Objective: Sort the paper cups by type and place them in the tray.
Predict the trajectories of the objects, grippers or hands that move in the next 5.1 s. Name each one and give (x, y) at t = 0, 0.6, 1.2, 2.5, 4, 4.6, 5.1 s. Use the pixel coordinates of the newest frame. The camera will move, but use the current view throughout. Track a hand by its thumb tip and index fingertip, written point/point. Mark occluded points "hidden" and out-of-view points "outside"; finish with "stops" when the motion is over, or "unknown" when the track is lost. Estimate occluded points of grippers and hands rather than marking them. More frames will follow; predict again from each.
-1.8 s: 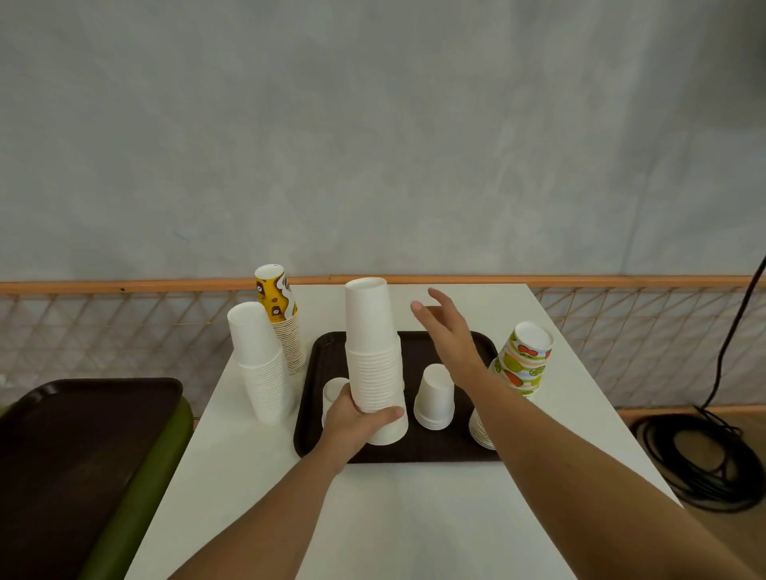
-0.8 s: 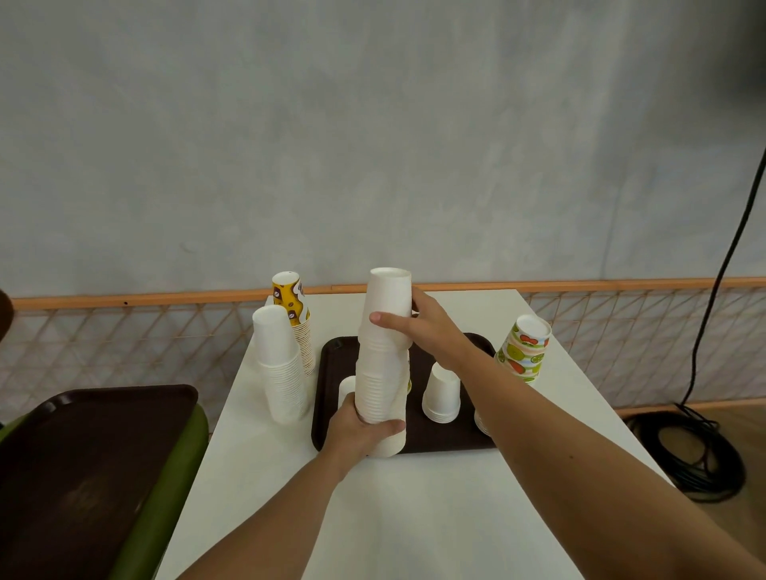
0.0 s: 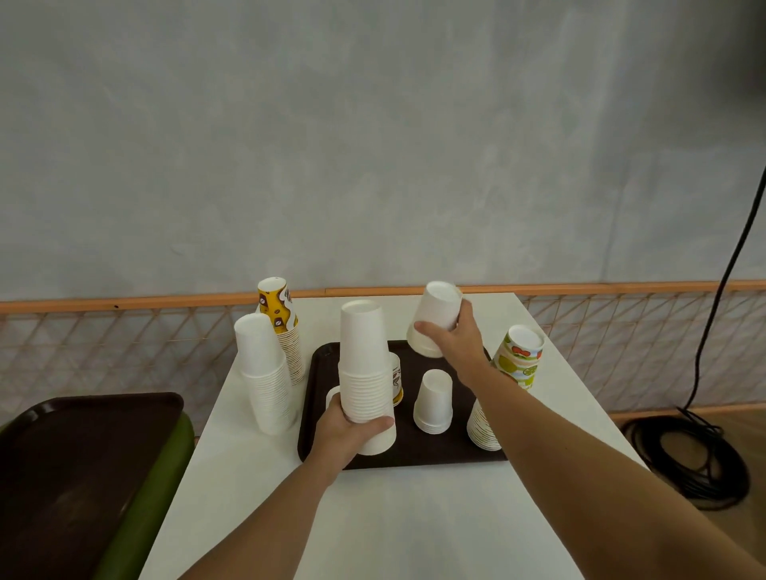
stack of white paper cups: (366, 378) (366, 371) (379, 377) (369, 377) (383, 362) (377, 368) (375, 369)
small bunch of white paper cups: (434, 318) (433, 381) (433, 393) (433, 393) hidden hidden hidden
small bunch of white paper cups: (364, 335) (360, 329) (382, 323) (411, 243) (435, 385) stops
small bunch of white paper cups: hidden hidden hidden (368, 341) (384, 318) (378, 315) (386, 266)
left hand: (393, 421)/(356, 387) (394, 409)/(356, 379) (405, 404)/(369, 377) (395, 410)/(356, 379) (407, 385)/(372, 360) (399, 387)/(364, 360) (397, 396)/(361, 365)
right hand: (416, 323)/(448, 297) (416, 370)/(446, 343) (367, 330)/(381, 303) (390, 251)/(418, 228) (386, 308)/(401, 285) (363, 315)/(379, 286) (373, 263)/(396, 235)

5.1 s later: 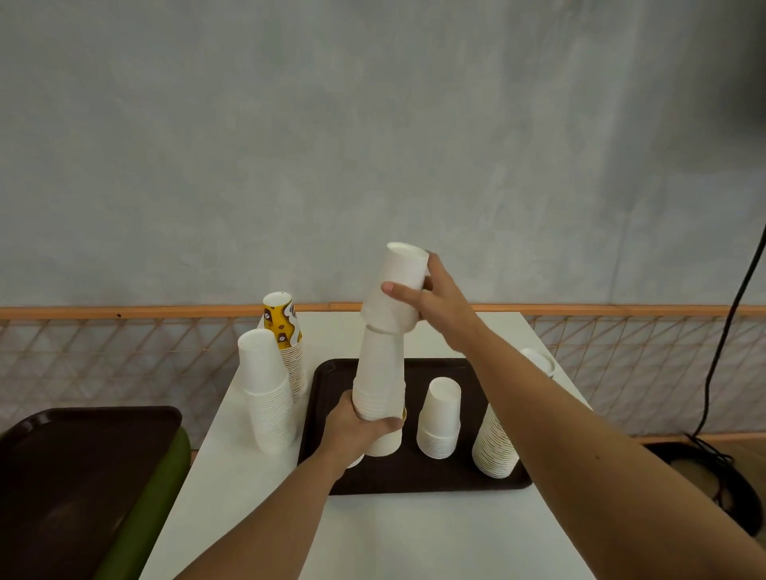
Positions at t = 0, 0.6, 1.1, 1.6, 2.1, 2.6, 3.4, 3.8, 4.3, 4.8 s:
stack of white paper cups: (381, 390) (377, 383) (381, 383) (382, 381) (381, 393) (378, 398) (394, 391) stops
small bunch of white paper cups: (396, 287) (444, 346) (447, 373) (443, 403) (443, 403) (443, 403) (443, 403) (443, 403) (443, 403) hidden
small bunch of white paper cups: hidden (377, 352) (382, 353) (383, 349) (383, 351) (382, 337) (417, 301) (456, 280) (454, 331) (448, 369)
left hand: (402, 419)/(366, 386) (402, 415)/(364, 383) (405, 415)/(369, 382) (408, 410)/(370, 379) (402, 409)/(368, 381) (400, 412)/(365, 382) (416, 413)/(381, 381) stops
right hand: (383, 282)/(406, 254) (428, 344)/(459, 316) (432, 371)/(465, 341) (422, 327)/(440, 306) (368, 362)/(385, 337) (369, 343)/(388, 318) (404, 304)/(424, 281) (443, 284)/(462, 266) (439, 333)/(464, 311) (434, 378)/(459, 350)

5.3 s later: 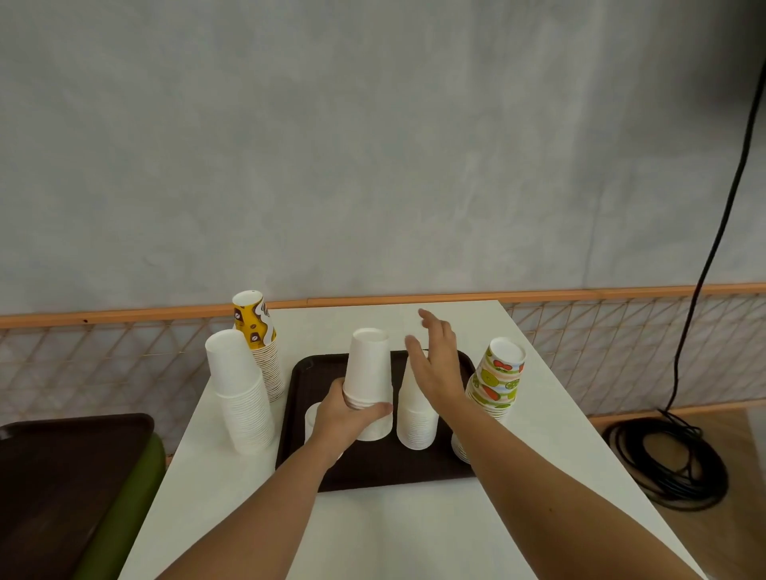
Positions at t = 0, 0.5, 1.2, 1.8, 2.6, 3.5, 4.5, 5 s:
stack of white paper cups: (369, 384) (367, 400) (363, 397) (366, 387) (365, 382) (360, 386) (366, 372) (367, 368)
small bunch of white paper cups: (369, 361) (364, 365) (370, 334) (421, 299) (420, 374) (420, 374) (420, 374) hidden
small bunch of white paper cups: hidden hidden hidden (369, 369) (367, 364) (361, 352) (418, 279) (422, 337)
right hand: (405, 333)/(421, 304) (344, 366)/(372, 332) (356, 326)/(380, 307) (408, 290)/(436, 271) (411, 320)/(442, 293) (343, 363)/(365, 337) (401, 281)/(429, 260) (404, 345)/(437, 315)

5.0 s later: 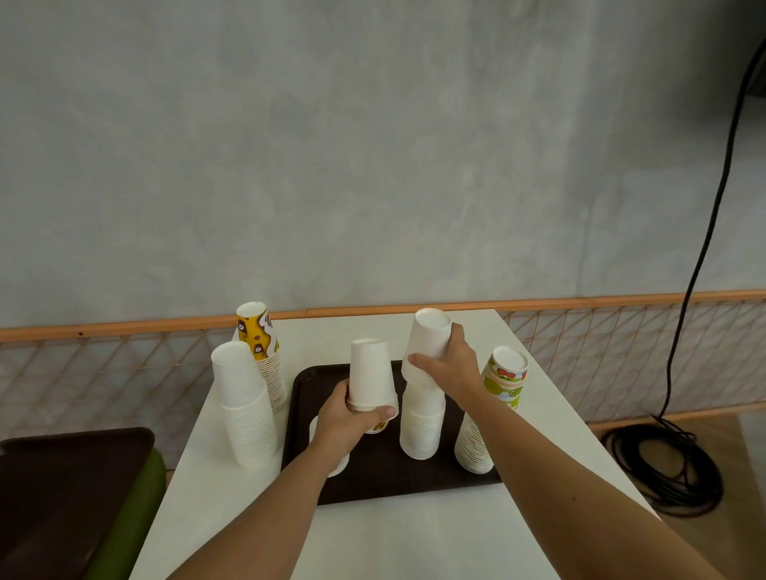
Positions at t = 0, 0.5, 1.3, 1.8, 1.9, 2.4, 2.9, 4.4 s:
stack of white paper cups: (372, 378) (367, 376) (393, 328) (423, 316) (425, 319) (428, 361) stops
stack of white paper cups: (244, 404) (244, 404) (244, 404) (244, 404) (244, 404) (244, 404) (244, 404) (250, 418)
small bunch of white paper cups: (426, 347) (425, 379) (425, 379) (425, 379) (425, 379) hidden hidden hidden
left hand: (394, 410)/(362, 377) (387, 406)/(355, 376) (411, 359)/(379, 324) (435, 343)/(409, 310) (438, 345)/(410, 314) (408, 343)/(396, 317) (286, 399)/(293, 396) (264, 449)/(243, 421)
right hand: (409, 355)/(440, 325) (404, 352)/(441, 319) (389, 316)/(402, 289) (418, 315)/(432, 285) (421, 318)/(433, 288) (414, 303)/(421, 295) (310, 339)/(313, 316) (210, 389)/(247, 356)

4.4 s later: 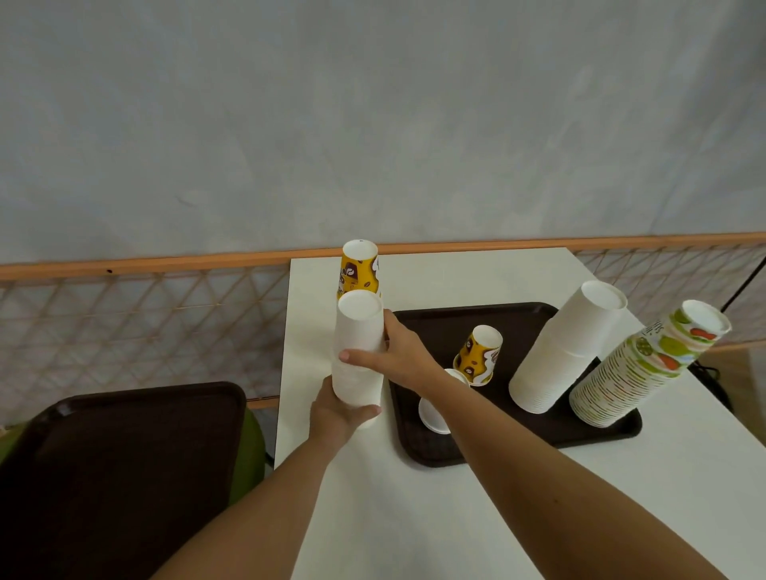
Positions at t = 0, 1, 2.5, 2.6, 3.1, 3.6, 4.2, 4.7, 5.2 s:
stack of white paper cups: (358, 374) (386, 374) (379, 368) (376, 369) (381, 368) (391, 381) (386, 380) (392, 385) (392, 375)
small bunch of white paper cups: (359, 328) (410, 299) (476, 362) (472, 370) (472, 416) stops
small bunch of white paper cups: hidden hidden (381, 329) (378, 331) (384, 330) (414, 335) (409, 332) (423, 304) (487, 254)
left hand: (383, 408)/(345, 376) (415, 415)/(371, 379) (409, 418)/(365, 382) (407, 419)/(362, 384) (411, 418)/(365, 383) (418, 414)/(376, 382) stops
right hand: (338, 349)/(362, 308) (375, 315)/(396, 264) (440, 367)/(468, 331) (437, 377)/(465, 341) (431, 367)/(457, 331) (391, 357)/(405, 303) (382, 351)/(397, 302) (395, 316)/(410, 270) (452, 262)/(476, 226)

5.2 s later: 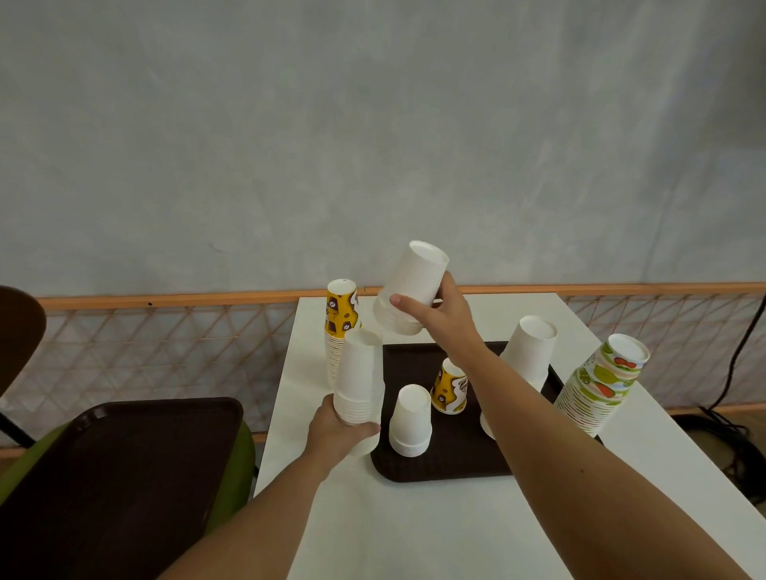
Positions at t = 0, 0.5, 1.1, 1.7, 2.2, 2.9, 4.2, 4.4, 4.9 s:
small bunch of white paper cups: (412, 287) (417, 370) (411, 411) (411, 411) (411, 411) (411, 411) hidden hidden hidden
small bunch of white paper cups: (360, 361) (356, 353) (350, 349) (363, 355) (369, 342) (421, 340) (411, 410) stops
small bunch of white paper cups: hidden hidden hidden hidden hidden (347, 367) (357, 356) (358, 352) (381, 296)
right hand: (395, 295)/(422, 268) (400, 383)/(428, 352) (398, 393)/(418, 356) (345, 362)/(364, 333) (355, 334)/(375, 312) (406, 336)/(434, 311) (339, 365)/(357, 341) (340, 356)/(359, 334) (368, 296)/(390, 279)

